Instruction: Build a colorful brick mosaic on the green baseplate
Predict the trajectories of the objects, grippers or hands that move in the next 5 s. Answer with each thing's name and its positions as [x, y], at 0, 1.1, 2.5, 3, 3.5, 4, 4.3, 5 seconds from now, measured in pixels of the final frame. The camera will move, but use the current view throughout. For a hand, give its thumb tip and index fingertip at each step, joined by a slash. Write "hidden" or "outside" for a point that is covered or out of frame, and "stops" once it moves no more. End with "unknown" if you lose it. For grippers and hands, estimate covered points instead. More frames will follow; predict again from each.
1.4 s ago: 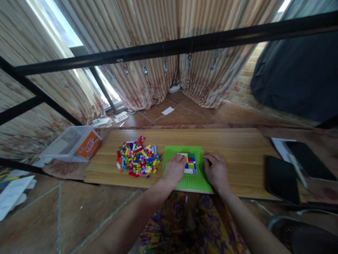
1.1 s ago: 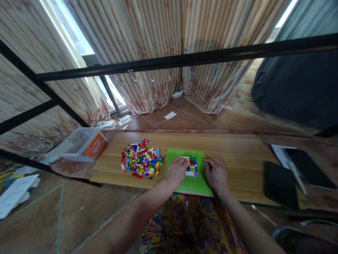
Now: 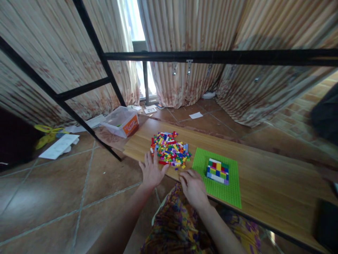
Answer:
left hand: [167, 164]/[155, 152] [152, 150]/[152, 147] [158, 145]/[155, 142] stops
right hand: [181, 177]/[177, 177] [162, 161]/[160, 161] [184, 164]/[187, 161] [176, 163]/[177, 161] [185, 163]/[182, 161] [181, 164]/[176, 163] [177, 161]/[175, 162] [185, 154]/[184, 156]

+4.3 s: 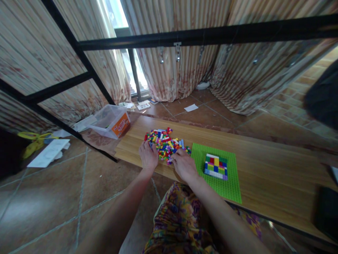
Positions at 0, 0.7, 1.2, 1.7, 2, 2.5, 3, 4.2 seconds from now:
white brick: hidden [182, 151] [199, 164] [227, 162] hidden hidden hidden [211, 156]
right hand: [173, 159]/[171, 161] [181, 153]/[180, 154] [199, 164]/[198, 161] [222, 158]/[219, 159] [212, 154]/[210, 156] [212, 153]/[210, 155] [211, 156]/[208, 156] [213, 152]/[210, 155]

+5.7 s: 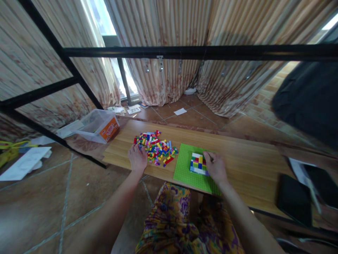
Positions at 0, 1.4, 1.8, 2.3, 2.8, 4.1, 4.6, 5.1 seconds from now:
small orange brick: hidden hidden hidden hidden [169, 151] [204, 162] stops
right hand: [204, 153]/[200, 155] [172, 163]/[172, 164] [172, 160]/[170, 160] [163, 151]/[164, 149] [166, 153]/[166, 152] [205, 162]/[205, 162] [205, 161]/[204, 162] [208, 155]/[209, 153]

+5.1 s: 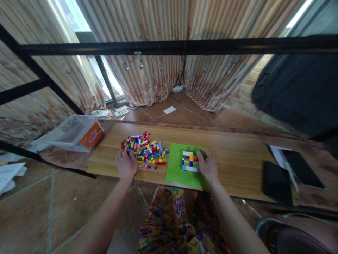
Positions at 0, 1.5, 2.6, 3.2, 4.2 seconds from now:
light blue brick: [160, 145] [160, 145] [160, 145] [158, 146] [172, 187]
right hand: [198, 152]/[199, 150] [193, 161]/[190, 158] [163, 150]/[161, 149] [159, 147]/[157, 148] [176, 187]/[171, 183]

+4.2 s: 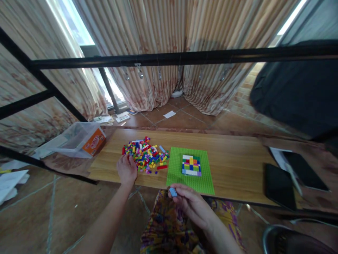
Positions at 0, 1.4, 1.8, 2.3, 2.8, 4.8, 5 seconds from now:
light blue brick: [173, 192] [202, 168] [200, 166] [188, 161] stops
right hand: [177, 191]/[172, 187] [201, 169]/[201, 166] [199, 168]/[198, 165] [188, 163]/[186, 160] [189, 163]/[187, 159] [202, 158]/[206, 154] [198, 159]/[203, 155]

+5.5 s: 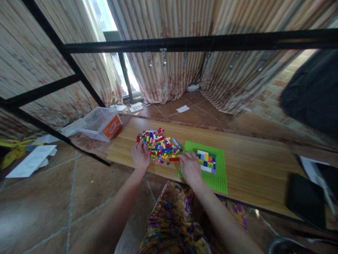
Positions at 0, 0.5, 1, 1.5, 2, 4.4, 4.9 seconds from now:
small green brick: hidden [178, 152] [188, 160] [218, 165] [211, 162] hidden hidden
right hand: [182, 158]/[177, 159] [177, 156]/[175, 157] [188, 160]/[187, 159] [219, 166]/[216, 165] [212, 160]/[208, 161] unknown

